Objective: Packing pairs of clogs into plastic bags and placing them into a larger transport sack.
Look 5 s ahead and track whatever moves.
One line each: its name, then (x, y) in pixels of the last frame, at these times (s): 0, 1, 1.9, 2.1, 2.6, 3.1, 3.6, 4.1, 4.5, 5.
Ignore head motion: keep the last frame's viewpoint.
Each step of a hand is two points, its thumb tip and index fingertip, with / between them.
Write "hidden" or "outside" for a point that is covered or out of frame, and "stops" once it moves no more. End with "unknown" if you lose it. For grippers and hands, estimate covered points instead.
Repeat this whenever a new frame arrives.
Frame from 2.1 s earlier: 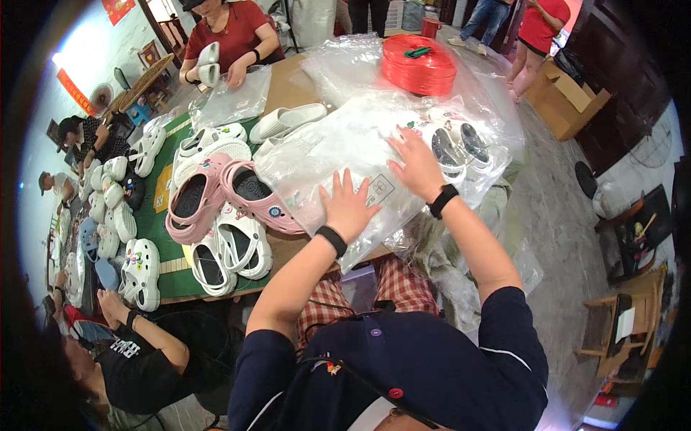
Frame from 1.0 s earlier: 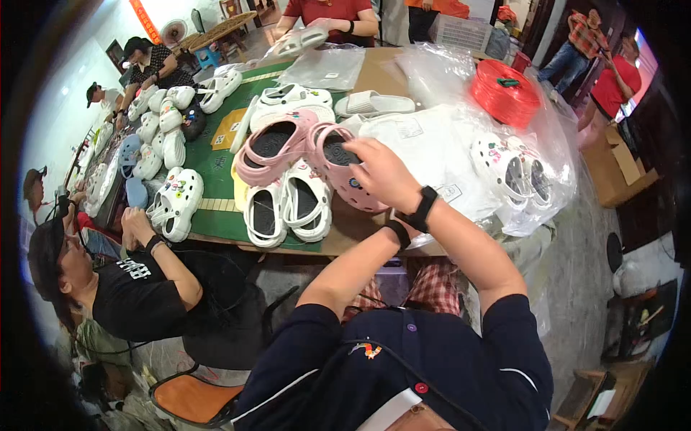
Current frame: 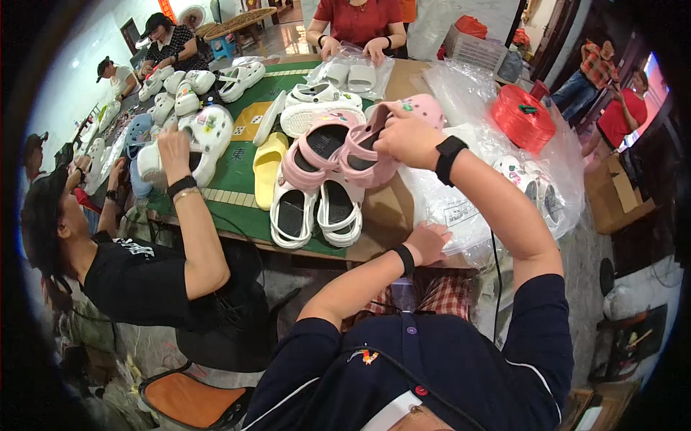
pair of pink clogs: (356, 145) (351, 160) (490, 287) (487, 284) (479, 265) (485, 244) (475, 266) (473, 273) (483, 242) (475, 229)
clear plastic bag: (448, 199) (457, 186) (450, 179) (450, 180) (451, 174) (435, 172) (442, 175) (443, 174) (451, 171) (441, 167)
left hand: (444, 256)/(448, 237) (452, 250)/(455, 230) (444, 214)/(438, 214) (445, 220)/(439, 221) (449, 214)/(448, 211) (424, 223)/(428, 210) (445, 234)/(442, 218) (449, 208)/(446, 206) (446, 218)/(449, 209) (434, 223)/(433, 216)
right hand: (390, 153)/(387, 151) (364, 137)/(362, 145) (516, 286)/(511, 281) (506, 286)/(506, 282) (498, 266)/(495, 259) (506, 258)/(505, 252) (496, 277)/(493, 270) (493, 278)/(490, 273) (501, 244)/(500, 237) (497, 235)/(500, 231)

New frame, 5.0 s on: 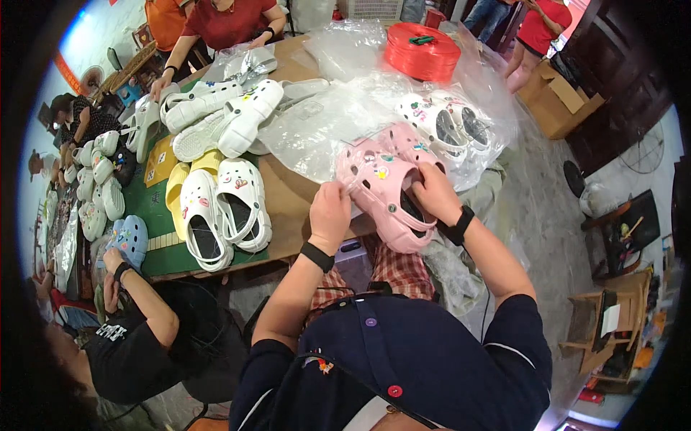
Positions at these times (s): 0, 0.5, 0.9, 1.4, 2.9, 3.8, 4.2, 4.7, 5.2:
pair of pink clogs: (389, 183) (388, 182) (389, 190) (366, 154) (407, 101) (369, 117) (366, 128) (369, 154) (368, 158)
clear plastic bag: (324, 135) (323, 135) (321, 130) (370, 124) (384, 91) (367, 125) (366, 140) (370, 164) (367, 170)
left hand: (343, 192)/(339, 186) (369, 199)/(358, 177) (398, 140)/(390, 138) (432, 187)/(438, 172) (361, 185)/(356, 170) (370, 195)/(371, 159) (370, 203)/(383, 184) (354, 247)/(352, 219) (350, 200)/(345, 202)
right hand: (417, 180)/(419, 175) (387, 195)/(383, 176) (378, 194)/(374, 182) (375, 176)/(374, 163) (429, 113)/(404, 101) (394, 121)/(395, 107) (385, 135)/(391, 113) (362, 202)/(374, 166) (402, 174)/(407, 170)

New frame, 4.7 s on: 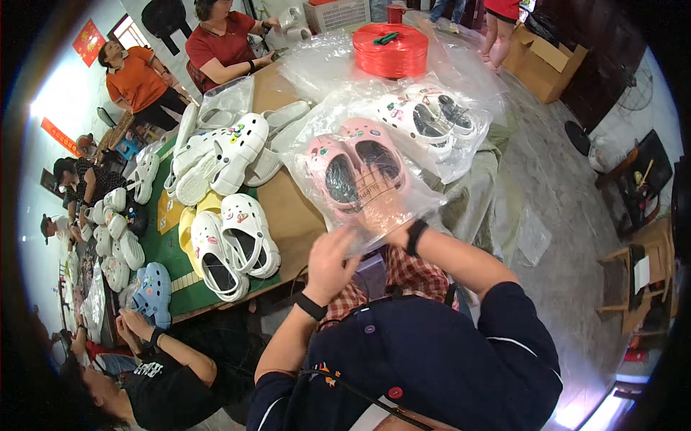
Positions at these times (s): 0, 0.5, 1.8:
pair of pink clogs: (354, 165) (355, 169) (470, 256)
clear plastic bag: (356, 175) (356, 181) (469, 260)
left hand: (357, 257)/(349, 232) (345, 213)/(344, 215) (457, 248)/(459, 238)
right hand: (358, 213)/(361, 176) (390, 177)/(396, 172) (486, 271)/(471, 266)

